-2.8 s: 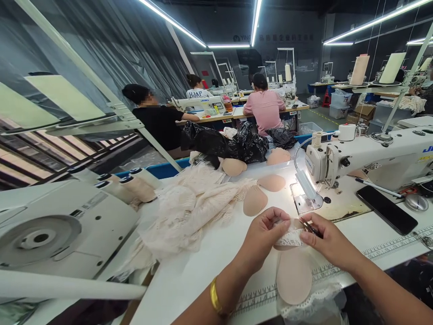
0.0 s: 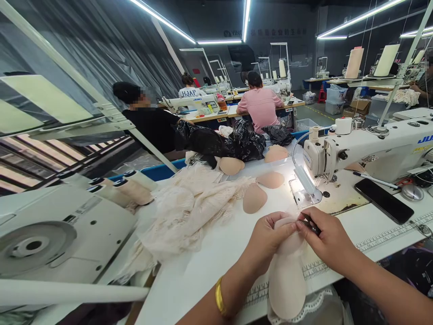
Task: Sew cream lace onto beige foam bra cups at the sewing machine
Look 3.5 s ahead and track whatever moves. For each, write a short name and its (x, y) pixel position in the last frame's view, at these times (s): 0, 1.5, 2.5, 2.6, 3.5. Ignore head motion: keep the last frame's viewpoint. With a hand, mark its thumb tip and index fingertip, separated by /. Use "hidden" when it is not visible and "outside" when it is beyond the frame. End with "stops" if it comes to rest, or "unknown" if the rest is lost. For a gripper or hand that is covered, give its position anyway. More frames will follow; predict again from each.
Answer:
lace-trimmed beige bra cup pair: (288, 266) (284, 267) (283, 272) (284, 272) (285, 276)
left hand: (303, 224)/(297, 226) (302, 229)/(297, 232) (302, 233)/(295, 236) (304, 233)/(297, 236) (307, 242)/(298, 241)
right hand: (299, 226)/(301, 228) (302, 228)/(309, 232) (302, 227)/(309, 232) (301, 230)/(309, 235) (307, 234)/(308, 234)

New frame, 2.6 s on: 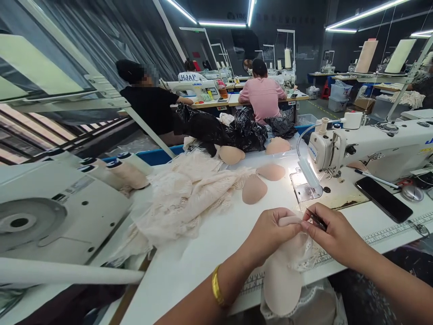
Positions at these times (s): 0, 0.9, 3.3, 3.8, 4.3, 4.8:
small dark thread snips: (317, 220) (314, 224) (340, 202) stops
cream lace piece: hidden hidden (209, 193) (115, 188) (295, 222) (283, 219)
left hand: (306, 226)/(298, 228) (309, 235)/(299, 234) (216, 204)/(215, 204) (15, 98)/(55, 108) (265, 217)/(266, 210) (257, 214)/(252, 217)

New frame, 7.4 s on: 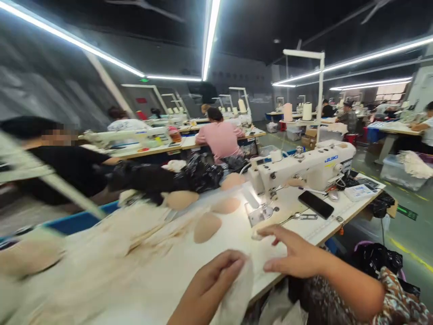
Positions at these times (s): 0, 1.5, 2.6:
cream lace piece: hidden (246, 262) (252, 245)
beige foam bra cup: (207, 227) (207, 227) (231, 223)
right hand: (262, 276)/(257, 246) (253, 229)/(257, 241) (257, 218)/(260, 229)

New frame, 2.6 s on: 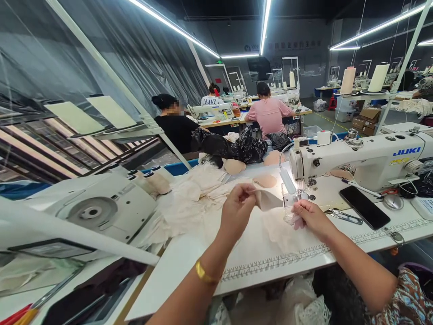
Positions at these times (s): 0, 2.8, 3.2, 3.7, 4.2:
cream lace piece: (284, 227) (288, 214) (291, 217) stops
beige foam bra cup: (268, 199) (288, 206) (291, 209) stops
left hand: (254, 194)/(255, 191) (286, 209)/(289, 209) (287, 210)/(287, 218) (290, 211)/(291, 217) (291, 209)/(293, 213)
right hand: (292, 203)/(294, 213) (297, 212)/(299, 216) (302, 212)/(301, 219) stops

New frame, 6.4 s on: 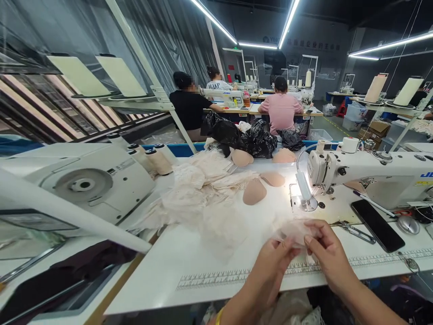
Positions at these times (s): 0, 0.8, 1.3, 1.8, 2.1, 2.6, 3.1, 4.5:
cream lace piece: (294, 235) (302, 250) (305, 248) (300, 230) (312, 249) (317, 243) (319, 242) (311, 228)
beige foam bra cup: (298, 231) (306, 244) (308, 242) (303, 231) (305, 228) (312, 223) (313, 224) (309, 215)
left hand: (298, 239)/(304, 235) (296, 221)/(299, 224) (299, 220)/(304, 224) (302, 223)/(309, 223) (288, 235)/(301, 246) (298, 229)/(307, 237) (299, 230)/(310, 238) (295, 217)/(302, 220)
right hand: (306, 238)/(303, 227) (313, 246)/(317, 220) (315, 243)/(316, 221) (313, 249)/(315, 217) (310, 214)/(309, 222) (320, 213)/(311, 217) (321, 213)/(311, 217) (324, 212)/(315, 216)

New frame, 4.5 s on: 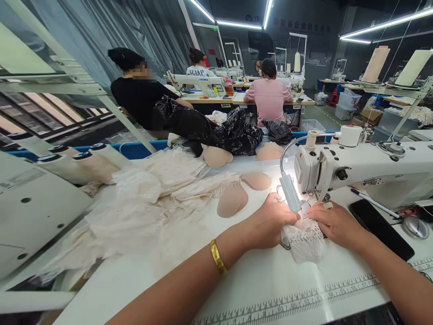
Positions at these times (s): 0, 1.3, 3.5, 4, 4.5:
cream lace piece: (304, 241) (288, 223) (292, 226) stops
beige foam bra cup: (302, 225) (290, 208) (298, 215) (298, 214) (300, 218)
left hand: (285, 229)/(294, 232) (281, 219)/(282, 219) (283, 218)/(294, 219) unknown
right hand: (320, 219)/(309, 223) (312, 213)/(308, 212) (312, 215)/(306, 217) (316, 207)/(316, 214) (316, 209)/(313, 209)

